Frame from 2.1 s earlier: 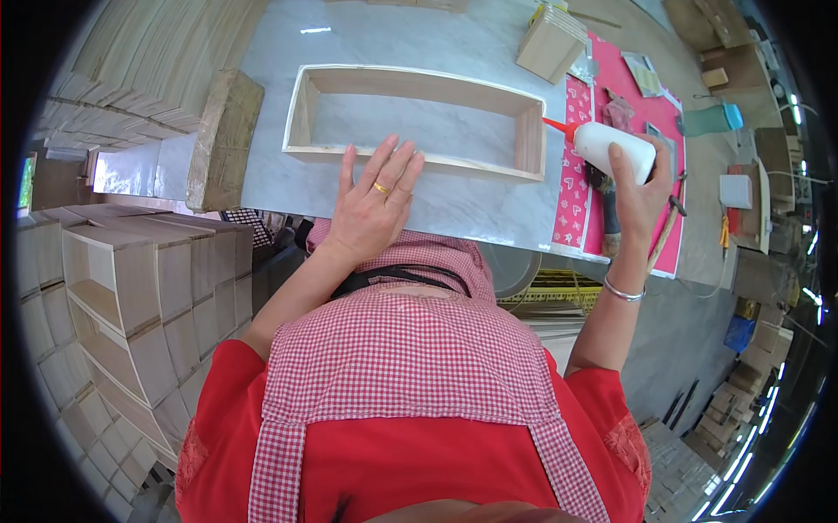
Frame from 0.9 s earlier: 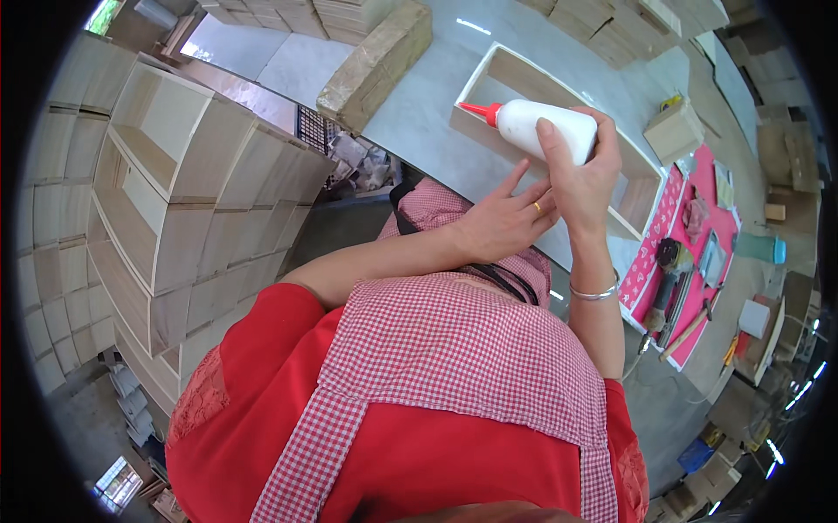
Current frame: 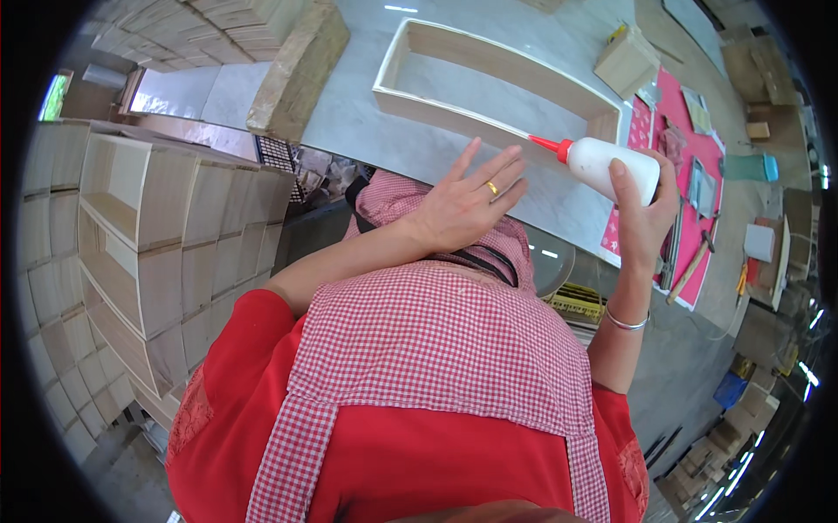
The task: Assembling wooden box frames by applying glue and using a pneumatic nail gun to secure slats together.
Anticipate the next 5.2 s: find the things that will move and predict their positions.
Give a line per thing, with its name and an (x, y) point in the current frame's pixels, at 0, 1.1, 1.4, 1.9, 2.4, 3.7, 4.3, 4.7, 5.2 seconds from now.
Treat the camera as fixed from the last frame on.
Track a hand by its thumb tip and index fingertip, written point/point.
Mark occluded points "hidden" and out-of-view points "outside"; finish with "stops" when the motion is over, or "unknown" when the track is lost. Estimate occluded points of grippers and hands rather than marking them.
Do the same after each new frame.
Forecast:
white glue bottle with red nozzle: (608, 167) (667, 196) (660, 141) (649, 135) stops
thin plywood base panel: hidden hidden hidden (583, 408) (561, 412) (475, 78) (492, 95) (512, 102) (513, 108)
left hand: (498, 208)/(519, 186) (486, 212)/(511, 189) (484, 217)/(511, 202) (466, 202)/(496, 190) (469, 204)/(502, 189) (383, 106)/(371, 87) (371, 101)/(361, 87) (361, 101)/(351, 86) (364, 105)/(357, 92)
right hand: (614, 162)/(635, 156) (674, 195)/(682, 199) (648, 136)/(669, 148) (646, 348)/(653, 367) (555, 397)/(554, 423) (526, 133)/(521, 47) (517, 121)/(530, 58) (610, 192)/(616, 186) (607, 193)/(612, 192)

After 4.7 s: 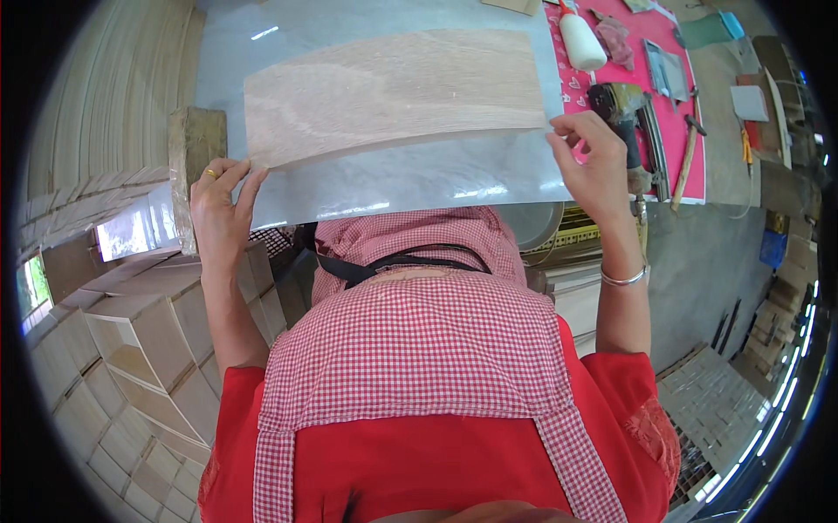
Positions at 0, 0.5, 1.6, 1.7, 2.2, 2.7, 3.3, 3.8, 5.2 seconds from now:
rectangular wooden box frame: (397, 115) (397, 115) (397, 115) (397, 115) (397, 115) (397, 115) (426, 108) (430, 111) (418, 83)
thin plywood base panel: (397, 92) (404, 95) (390, 85) (390, 85) (390, 85) (390, 85) (428, 85) (432, 88) (424, 63)
pneumatic nail gun: (628, 127) (628, 127) (659, 151) (647, 161) (638, 159) (638, 154) (601, 149) (595, 149) (426, 144)
left hand: (260, 175)/(246, 165) (265, 177)/(253, 167) (504, 121)/(502, 64) (506, 121)/(506, 64) (508, 120)/(499, 66) (512, 121)/(505, 58) (365, 149)/(339, 88) (381, 140)/(353, 79) (344, 155)/(337, 79)
right hand: (554, 132)/(558, 122) (552, 133)/(557, 130) (647, 178)/(651, 182) (636, 187)/(643, 191) (625, 184)/(637, 197) (626, 183)/(636, 191) (589, 185)/(602, 176) (579, 185)/(594, 184) (434, 201)/(447, 154)

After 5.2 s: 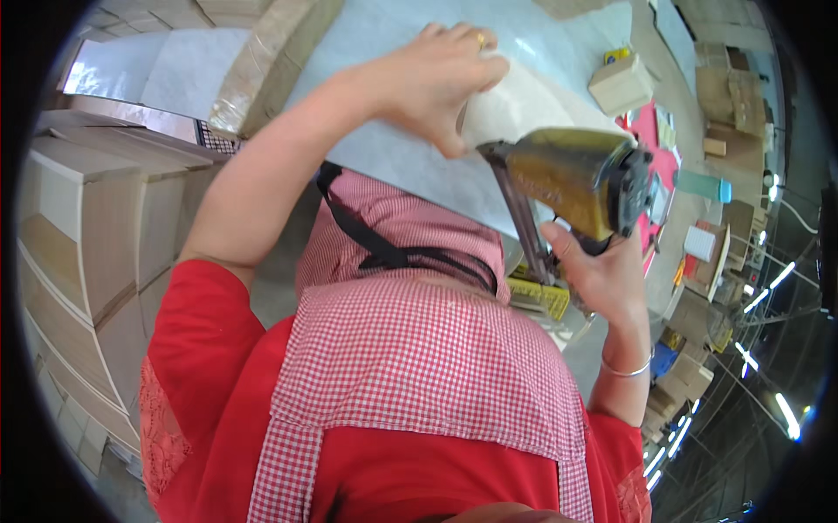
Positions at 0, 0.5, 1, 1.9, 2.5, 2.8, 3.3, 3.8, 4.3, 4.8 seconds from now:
rectangular wooden box frame: (524, 118) (481, 93) (494, 123) (499, 143) (503, 151) (504, 150) (522, 151) (538, 171) (541, 170) (551, 179)
thin plywood base panel: (537, 107) (503, 89) (521, 114) (524, 138) (527, 146) (526, 145) (532, 134) (546, 160) (548, 160) (558, 167)
pneumatic nail gun: (570, 190) (623, 221) (617, 276) (611, 275) (625, 258) (626, 258) (646, 250) (647, 268) (645, 265) (628, 261)
left hand: (449, 137)/(495, 75) (462, 239)/(451, 176) outside outside outside outside (424, 102)/(389, 85) (471, 170)/(500, 120) (478, 174)/(508, 121) (510, 193)/(536, 143)
right hand: (542, 229)/(559, 199) (602, 248)/(621, 232) (599, 296)/(614, 279) (595, 292)/(608, 277) (608, 277)/(614, 268) (606, 280)/(613, 268) (626, 263)/(629, 273) (631, 280)/(630, 298) (628, 280)/(630, 290) (611, 278)/(616, 272)

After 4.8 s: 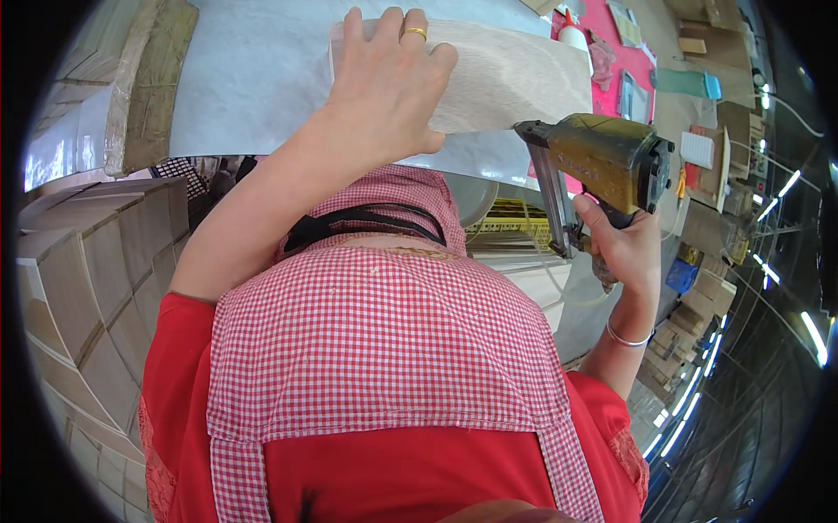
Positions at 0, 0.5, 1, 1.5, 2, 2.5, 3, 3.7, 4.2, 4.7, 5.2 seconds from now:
rectangular wooden box frame: (469, 92) (459, 93) (430, 77) (428, 77) (430, 79) (421, 72) (411, 70) (415, 60) (298, 25) (287, 22) hidden
thin plywood base panel: (474, 76) (463, 77) (453, 64) (450, 63) (453, 67) (447, 52) (432, 40) (412, 18) (299, 31) (289, 25) hidden
pneumatic nail gun: (597, 170) (604, 174) (528, 180) (520, 183) (527, 186) (525, 146) (502, 98) (623, 105) (616, 151) (601, 137) hidden
left hand: (424, 122)/(434, 56) (406, 122)/(413, 10) (391, 140)/(351, 9) (398, 135)/(347, 15) (400, 135)/(351, 16) (394, 144)/(340, 26) (395, 139)/(340, 26) (383, 133)/(320, 17) (221, 146)/(306, 168) (245, 83)/(222, 80) (97, 393)/(60, 376)
right hand: (578, 195)/(586, 187) (579, 197)/(583, 196) (499, 224)/(516, 186) (473, 238)/(499, 192) (476, 239)/(505, 200) (482, 199)/(509, 174) (465, 150)/(490, 124) (604, 135)/(612, 135) (606, 172)/(630, 153) (593, 148)/(613, 142) (573, 88)/(598, 77)

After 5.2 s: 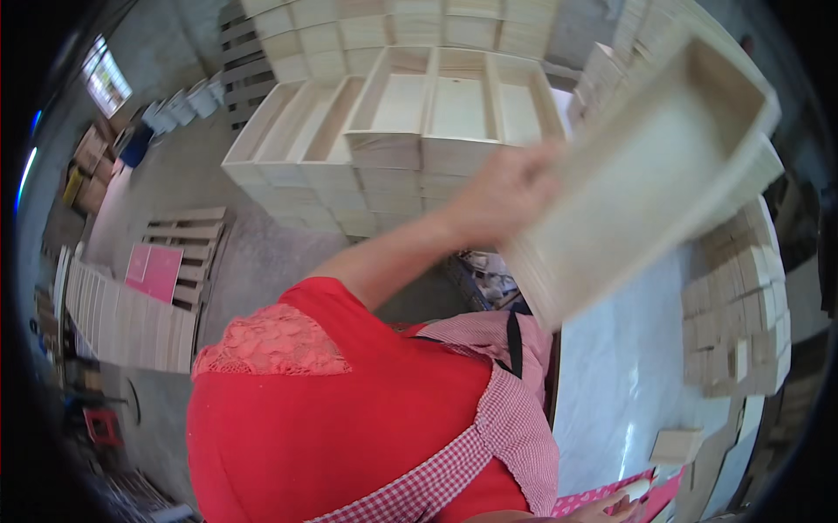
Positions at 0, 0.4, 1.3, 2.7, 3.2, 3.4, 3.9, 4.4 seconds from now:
rectangular wooden box frame: (642, 177) (309, 92) hidden hidden hidden hidden hidden hidden
thin plywood base panel: (638, 186) (314, 89) hidden hidden hidden hidden hidden hidden
long wooden slat: hidden hidden hidden (765, 118) (616, 301) (606, 292) (602, 288) (629, 322)
short wooden slat: hidden hidden hidden (649, 482) (617, 468) (606, 455) (598, 431) (605, 394)
left hand: (545, 184)/(560, 155) (276, 109)/(283, 100) unknown
right hand: (625, 488)/(638, 498) (644, 434)/(658, 439) (641, 440)/(655, 461) (641, 462)/(653, 496) (602, 453)/(636, 480) (587, 443)/(627, 461) (579, 427)/(621, 429) (587, 395)/(630, 390)

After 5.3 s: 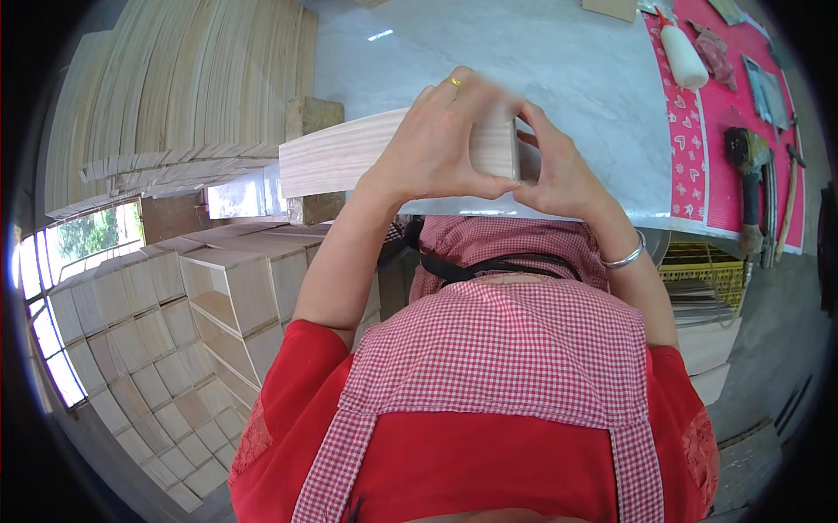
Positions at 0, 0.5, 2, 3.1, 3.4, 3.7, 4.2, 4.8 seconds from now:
right hand: (515, 180)/(512, 102) (525, 171)/(512, 101) (528, 124)/(513, 98) (497, 165)/(517, 109) (496, 166)/(516, 111) (506, 208)/(524, 154) (511, 220)/(518, 173) (516, 215)/(525, 169)

